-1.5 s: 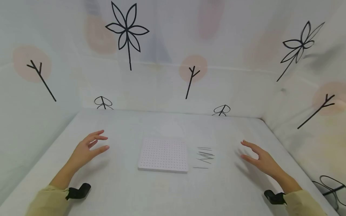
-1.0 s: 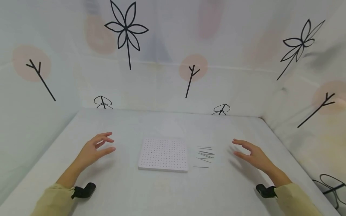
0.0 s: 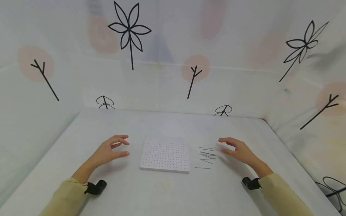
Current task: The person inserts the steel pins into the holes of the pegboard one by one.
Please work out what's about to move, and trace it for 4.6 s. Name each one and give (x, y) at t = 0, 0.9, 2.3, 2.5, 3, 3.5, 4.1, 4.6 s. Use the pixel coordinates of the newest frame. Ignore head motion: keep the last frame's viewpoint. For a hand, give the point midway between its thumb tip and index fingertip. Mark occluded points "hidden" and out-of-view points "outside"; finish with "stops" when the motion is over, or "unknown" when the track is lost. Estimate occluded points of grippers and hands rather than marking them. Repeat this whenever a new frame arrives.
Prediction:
left hand: (133, 150) (144, 157) (149, 164) stops
right hand: (225, 146) (215, 146) (210, 148) (210, 147) (210, 149) (210, 149) (211, 145) (207, 145)

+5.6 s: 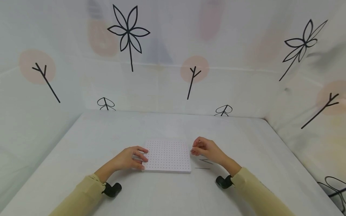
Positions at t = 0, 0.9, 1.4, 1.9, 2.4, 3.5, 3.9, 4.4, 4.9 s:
thin steel pin: (192, 149) (182, 153) (177, 156) stops
right hand: (198, 150) (189, 152) (183, 156) (182, 156) (181, 156) (181, 159) (187, 159) (194, 158) (201, 156)

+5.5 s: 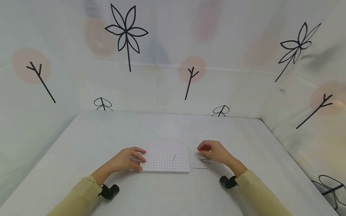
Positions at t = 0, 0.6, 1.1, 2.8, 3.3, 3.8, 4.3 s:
thin steel pin: (204, 149) (204, 149) (203, 150) (196, 147) (189, 149) (182, 151) (177, 157)
right hand: (204, 152) (208, 150) (207, 151) (200, 149) (194, 151) (188, 152) (183, 157)

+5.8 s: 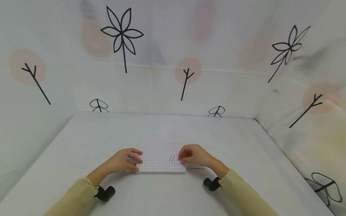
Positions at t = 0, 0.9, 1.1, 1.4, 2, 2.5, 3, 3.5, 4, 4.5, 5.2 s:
thin steel pin: hidden hidden hidden hidden (201, 153) (200, 153) (200, 154) (200, 150) (195, 148) (186, 150) (176, 157)
right hand: (185, 161) (197, 159) (199, 159) (203, 158) (206, 154) (204, 154) (204, 154) (205, 149) (201, 148) (192, 150) (184, 157)

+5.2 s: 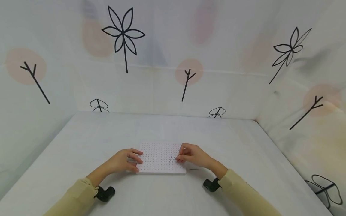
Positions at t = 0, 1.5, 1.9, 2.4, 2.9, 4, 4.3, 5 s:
thin steel pin: hidden hidden hidden hidden hidden (201, 156) (200, 156) (197, 150)
right hand: (184, 159) (186, 162) (192, 161) (198, 160) (203, 158) (204, 157) (204, 156) (201, 151)

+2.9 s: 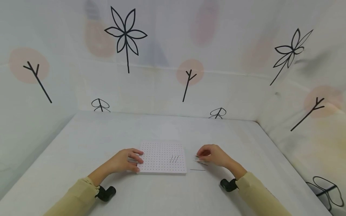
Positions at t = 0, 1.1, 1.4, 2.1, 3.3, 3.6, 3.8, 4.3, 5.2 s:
thin steel pin: hidden (202, 157) (201, 156) (197, 151) (185, 157) (181, 160) (178, 161) (172, 162) (171, 162)
right hand: (204, 158) (205, 157) (205, 157) (202, 152) (191, 157) (188, 160) (184, 162) (178, 163) (177, 165)

